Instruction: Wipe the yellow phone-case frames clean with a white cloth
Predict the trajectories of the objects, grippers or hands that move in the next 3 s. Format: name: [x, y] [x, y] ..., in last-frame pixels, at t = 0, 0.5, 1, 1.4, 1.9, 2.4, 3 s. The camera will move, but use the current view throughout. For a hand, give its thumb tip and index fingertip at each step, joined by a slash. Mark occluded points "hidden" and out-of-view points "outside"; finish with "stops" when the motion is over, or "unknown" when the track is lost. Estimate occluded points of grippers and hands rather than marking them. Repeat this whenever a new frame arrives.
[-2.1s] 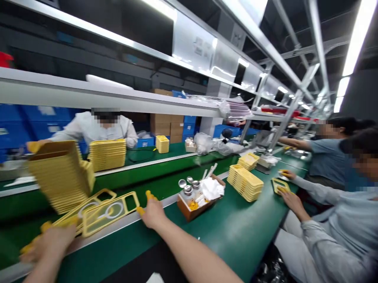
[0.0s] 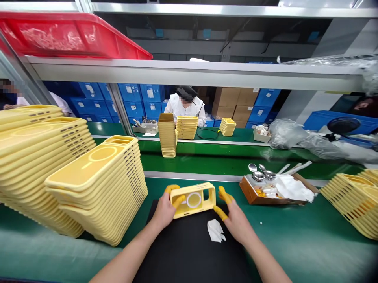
yellow phone case with ring: [193, 200] [194, 189] [209, 251] [207, 255] [207, 258] [209, 256] [198, 237]
yellow phone case with ring: [193, 201] [194, 192] stops
small white cloth: [216, 230] [248, 193] [254, 177] [187, 260] [216, 257] [230, 236] [180, 243]
left hand: [182, 196]/[179, 189] [194, 201]/[190, 184] outside/[199, 235] outside/[183, 231] outside/[185, 233] [187, 282]/[191, 240] [190, 277]/[178, 225]
right hand: [222, 209]/[220, 198] [257, 203]/[255, 198] [265, 185]/[262, 182] [200, 263]/[193, 270] [211, 257]/[206, 257] [234, 239]/[232, 232] [188, 248]/[181, 250]

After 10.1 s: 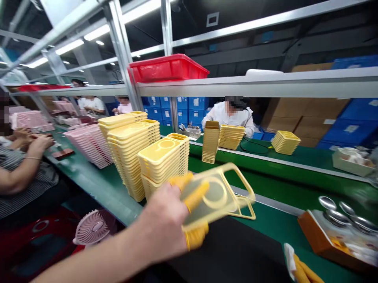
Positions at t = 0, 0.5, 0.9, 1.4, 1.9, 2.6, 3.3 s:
yellow phone case with ring: [214, 197] [166, 143] stops
yellow phone case with ring: [236, 206] [236, 206] [236, 206] [244, 256] [242, 268] [241, 269] [246, 275]
small white cloth: hidden hidden hidden [339, 229] [242, 261] [237, 252] [216, 269]
left hand: [201, 223]/[203, 192] [168, 153]/[157, 148] [212, 207]/[213, 186] [236, 271]/[234, 271] outside/[217, 236] outside/[218, 236] outside/[221, 239]

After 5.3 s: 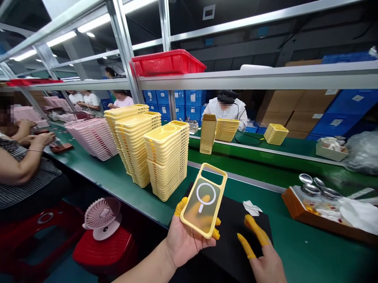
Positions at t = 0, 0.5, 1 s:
yellow phone case with ring: [204, 200] [248, 179] [171, 123]
left hand: [186, 198]/[214, 210] [215, 192]/[212, 180] [171, 133]/[165, 117]

